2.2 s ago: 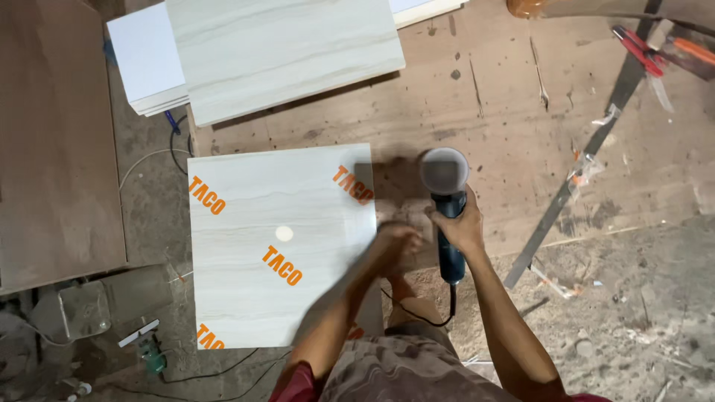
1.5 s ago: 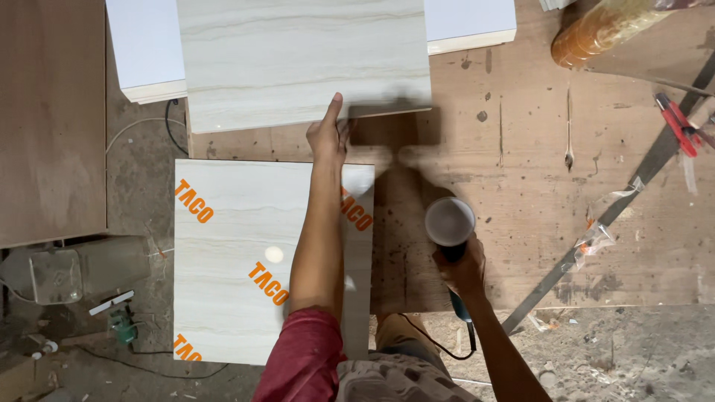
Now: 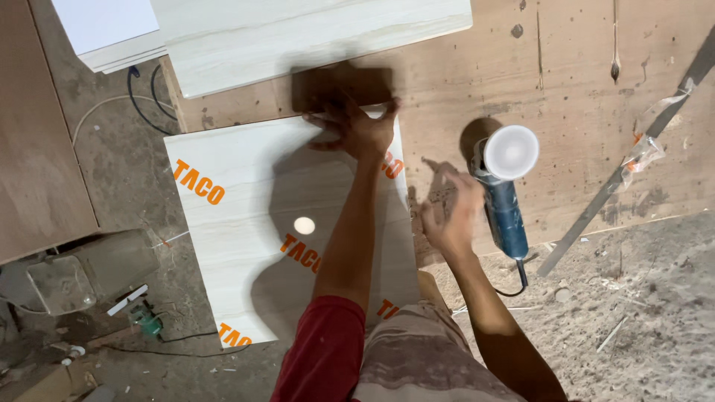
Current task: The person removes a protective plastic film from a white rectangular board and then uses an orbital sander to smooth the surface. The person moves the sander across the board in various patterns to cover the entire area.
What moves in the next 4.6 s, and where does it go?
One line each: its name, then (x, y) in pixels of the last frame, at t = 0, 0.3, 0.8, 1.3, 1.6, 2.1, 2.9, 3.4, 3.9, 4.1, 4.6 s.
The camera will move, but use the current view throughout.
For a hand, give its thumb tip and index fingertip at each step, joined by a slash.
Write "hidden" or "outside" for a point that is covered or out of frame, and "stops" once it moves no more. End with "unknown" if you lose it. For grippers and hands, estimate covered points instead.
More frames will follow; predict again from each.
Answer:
clear protective film with orange TACO print: (293, 232) (293, 232) (293, 232) (293, 232) (293, 232) (298, 229) (300, 224) (300, 223) (297, 223) (292, 220) (292, 209)
left hand: (399, 101)/(336, 92) (392, 102)/(350, 85) (397, 98)/(347, 86) (381, 99)/(337, 85) (388, 109)/(341, 91) (369, 123)/(347, 94) (361, 132)/(362, 127) (344, 191)/(350, 179) (348, 209)/(351, 216) (343, 235)/(352, 228) (354, 239)/(339, 216)
right hand: (425, 199)/(452, 174) (390, 157)/(396, 116) (382, 160)/(391, 118) (383, 157)/(389, 116) (388, 149)/(398, 106) (389, 122)/(391, 106) (386, 128)/(388, 134) (360, 185)/(360, 186) (359, 227)/(361, 179) (354, 233)/(352, 219) (345, 238)/(333, 244)

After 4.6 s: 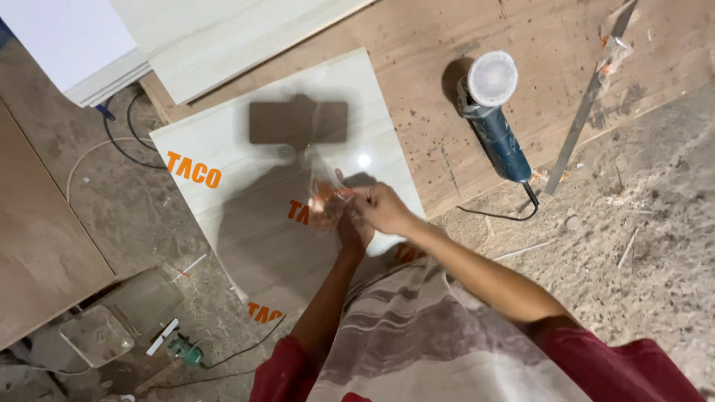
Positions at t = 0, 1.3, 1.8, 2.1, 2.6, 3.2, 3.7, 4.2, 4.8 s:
clear protective film with orange TACO print: (299, 199) (307, 196) (310, 206) (307, 209) (311, 213) (308, 211) (309, 212) (311, 216) (306, 219)
left hand: (367, 206)/(348, 188) (357, 199)/(354, 185) (417, 212)/(389, 213) (407, 217)/(399, 226) (393, 218)/(393, 226) (394, 252)/(391, 244) (390, 256)/(391, 257) (391, 254)/(386, 255) (381, 275)/(386, 283)
right hand: (361, 200)/(351, 209) (452, 271)/(446, 269) (430, 241)/(430, 226) (427, 240)/(426, 241) (417, 246)/(409, 250) (440, 243)/(444, 252) (436, 263)/(428, 259) (432, 283)/(432, 290) (366, 279)/(391, 270)

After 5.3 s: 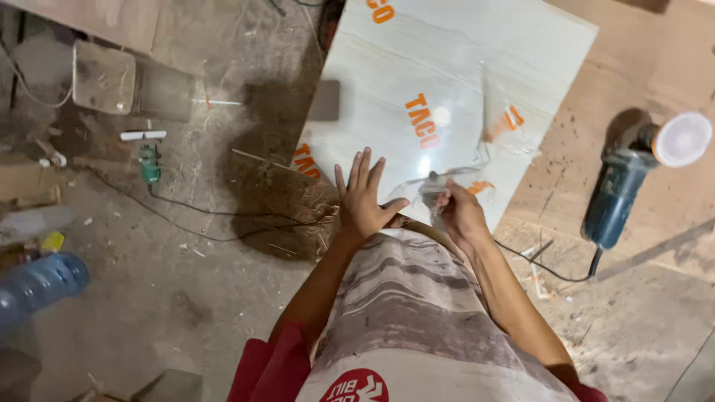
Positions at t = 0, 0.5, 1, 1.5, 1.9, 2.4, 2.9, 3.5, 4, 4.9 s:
clear protective film with orange TACO print: (427, 114) (428, 114) (423, 110) (419, 108) (419, 107) (416, 111) (403, 98) (403, 110) stops
left hand: (412, 200)/(380, 156) (406, 170)/(396, 175) (360, 180)/(348, 166) (369, 178)/(366, 171) (371, 178)/(365, 172) (362, 172)/(353, 170) (351, 168)/(336, 166) (324, 164)/(310, 154) (295, 159)/(309, 154) (285, 157)/(310, 160)
right hand: (445, 180)/(443, 195) (409, 193)/(416, 201) (378, 155)/(371, 176) (380, 183)/(374, 156) (384, 163)/(387, 158) (377, 143)/(369, 142) (358, 156)/(370, 113) (317, 161)/(319, 138) (298, 162)/(307, 133) (297, 162)/(306, 144)

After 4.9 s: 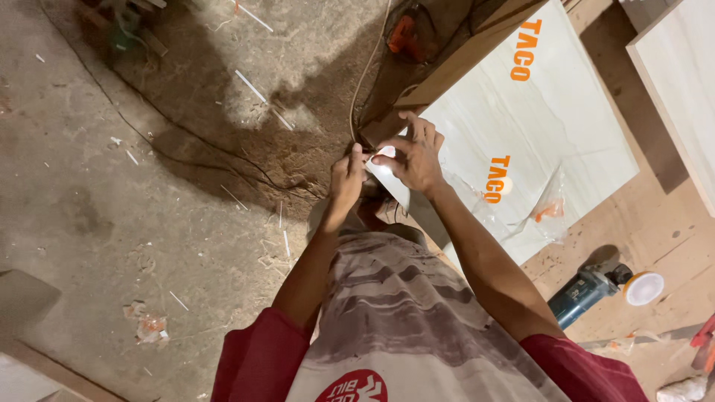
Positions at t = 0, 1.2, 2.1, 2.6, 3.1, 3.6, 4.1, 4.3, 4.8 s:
clear protective film with orange TACO print: (497, 176) (505, 174) (512, 174) (512, 186) (541, 161) (525, 168) (523, 161) (528, 149) (528, 156)
left hand: (357, 148)/(371, 160) (410, 143)/(411, 122) (465, 129)/(453, 135) (462, 115)/(475, 87) (482, 92)/(503, 58) (502, 78)/(513, 46) (510, 72)/(518, 42) (509, 71)/(516, 41) (512, 72)/(522, 42)
right hand: (370, 161)/(383, 147) (468, 155)/(466, 160) (448, 148)/(464, 134) (559, 198)/(544, 199) (523, 69)/(556, 61) (541, 106)/(524, 106) (540, 35)/(531, 53) (583, 63)/(560, 77) (585, 134)/(573, 142)

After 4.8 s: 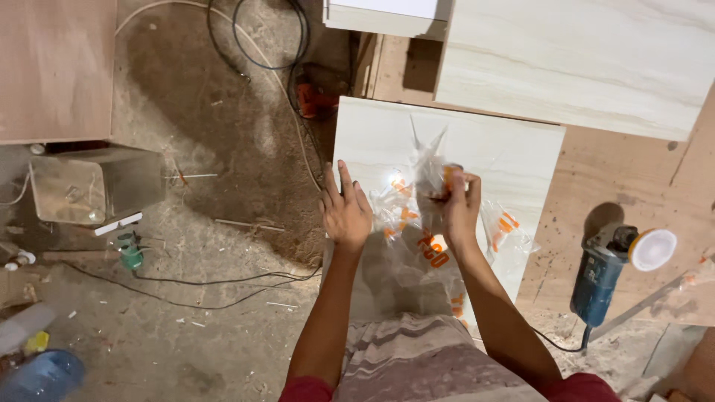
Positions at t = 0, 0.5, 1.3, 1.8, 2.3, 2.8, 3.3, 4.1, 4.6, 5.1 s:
clear protective film with orange TACO print: (429, 226) (427, 230) (424, 231) (427, 232) (425, 231) (435, 232) (449, 229) (467, 215) (511, 216) (479, 212)
left hand: (356, 182)/(342, 160) (355, 187)/(341, 164) (354, 189)/(341, 167) (356, 190)/(343, 167) (356, 187)/(342, 165) (358, 186)/(343, 164) (426, 201)/(396, 172) (431, 189)/(419, 166) (407, 203)/(407, 185) (415, 265)/(406, 245)
right hand: (468, 170)/(461, 186) (435, 118)/(423, 131) (406, 116)/(412, 105) (412, 115)/(412, 111) (444, 107)/(441, 106) (468, 161)/(461, 166) (491, 161)/(476, 175) (456, 240)/(450, 243) (470, 277)/(526, 251) (438, 269)/(445, 259)

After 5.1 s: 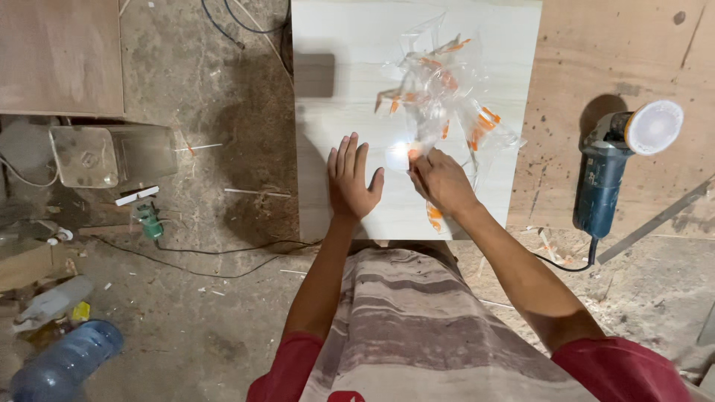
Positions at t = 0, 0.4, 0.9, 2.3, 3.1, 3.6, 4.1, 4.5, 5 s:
clear protective film with orange TACO print: (447, 109) (478, 117) (495, 108) (520, 45) (437, 182) (486, 219) (498, 254) (437, 278) (402, 288)
left hand: (381, 169)/(367, 145) (392, 175)/(370, 149) (462, 151)/(420, 109) (455, 145)/(415, 106) (425, 143)/(412, 107) (449, 191)/(457, 224) (490, 231)/(491, 216) (428, 239)/(456, 268) (399, 244)/(406, 266)
right hand: (409, 178)/(417, 167) (530, 144)/(525, 143) (543, 120)/(532, 122) (455, 40)/(454, 45) (464, 184)/(459, 159) (516, 223)/(515, 229) (501, 251)/(500, 226) (469, 292)/(454, 251) (428, 320)/(422, 255)

